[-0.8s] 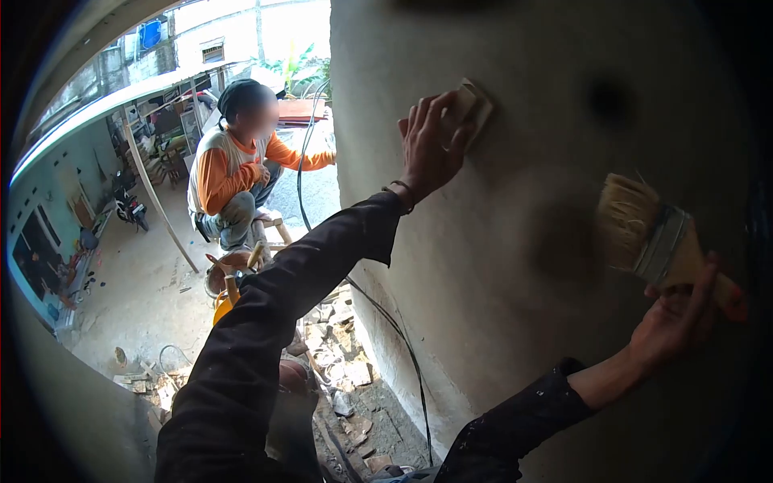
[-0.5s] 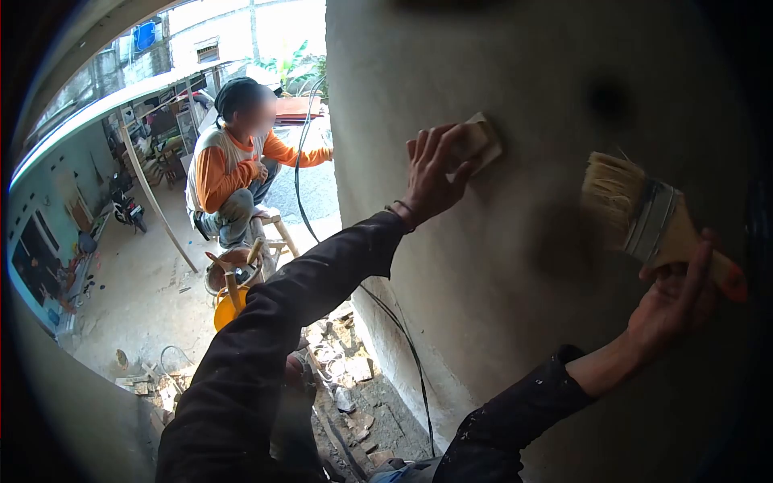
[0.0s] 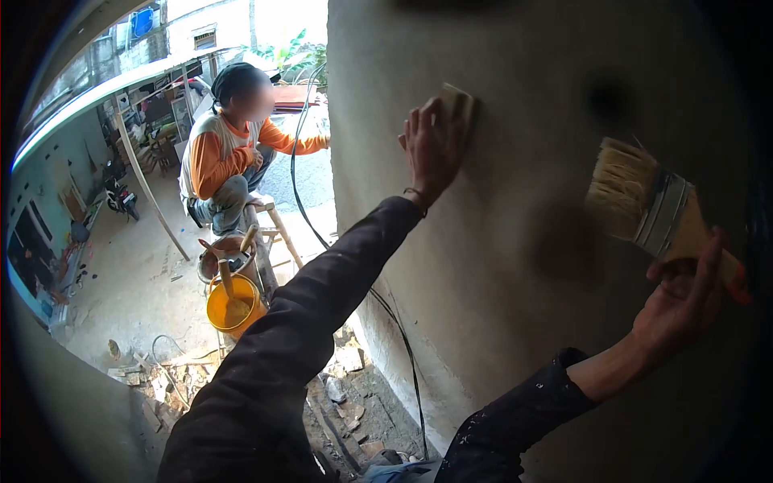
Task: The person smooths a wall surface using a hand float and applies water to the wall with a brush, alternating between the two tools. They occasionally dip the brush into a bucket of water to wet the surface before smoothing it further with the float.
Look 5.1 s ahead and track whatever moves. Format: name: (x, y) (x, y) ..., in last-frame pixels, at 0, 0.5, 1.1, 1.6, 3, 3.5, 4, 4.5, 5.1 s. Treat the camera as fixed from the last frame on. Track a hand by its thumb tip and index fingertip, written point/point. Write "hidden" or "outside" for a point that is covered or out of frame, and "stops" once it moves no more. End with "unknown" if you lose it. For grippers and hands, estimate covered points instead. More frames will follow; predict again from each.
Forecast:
small rectangular hand float: (457, 111) (431, 90) (429, 245) (439, 251) (456, 101) (434, 148) (440, 144) (464, 166) (514, 219)
wide paintbrush with orange-tipped handle: (664, 216) (644, 201) (557, 170) (447, 191) (310, 115) (330, 126) (333, 120) (358, 124) (401, 133)
left hand: (456, 140)/(435, 115) (444, 83)/(422, 67) (404, 208)/(429, 176) (414, 233)/(445, 226) (318, 115)/(306, 106) (336, 128)/(323, 114) (342, 119)/(333, 106) (364, 125)/(354, 111) (403, 136)/(395, 121)
right hand: (713, 248)/(708, 224) (692, 215)/(681, 200) (551, 175)/(559, 161) (455, 205)/(472, 201) (449, 122)/(445, 94) (442, 154)/(431, 129) (452, 168)/(442, 136) (464, 187)/(453, 153) (513, 233)/(517, 204)

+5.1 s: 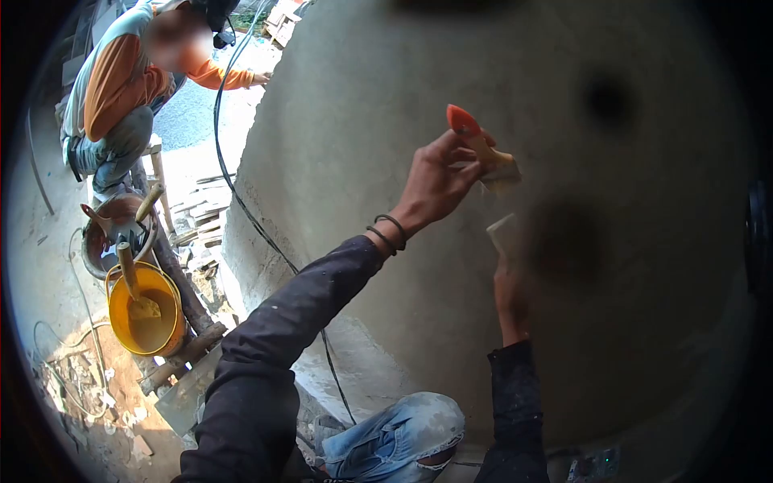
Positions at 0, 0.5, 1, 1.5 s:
small rectangular hand float: (508, 238) (500, 195) (445, 170) (525, 157)
wide paintbrush with orange-tipped handle: (486, 152) (380, 91) (414, 102) (406, 88)
left hand: (487, 157)/(481, 135) (393, 94)/(377, 79) (431, 105)/(414, 85) (429, 94)/(411, 70)
right hand: (502, 247)/(518, 229) (482, 194)/(499, 176) (459, 184)/(466, 161) (503, 170)/(523, 150)

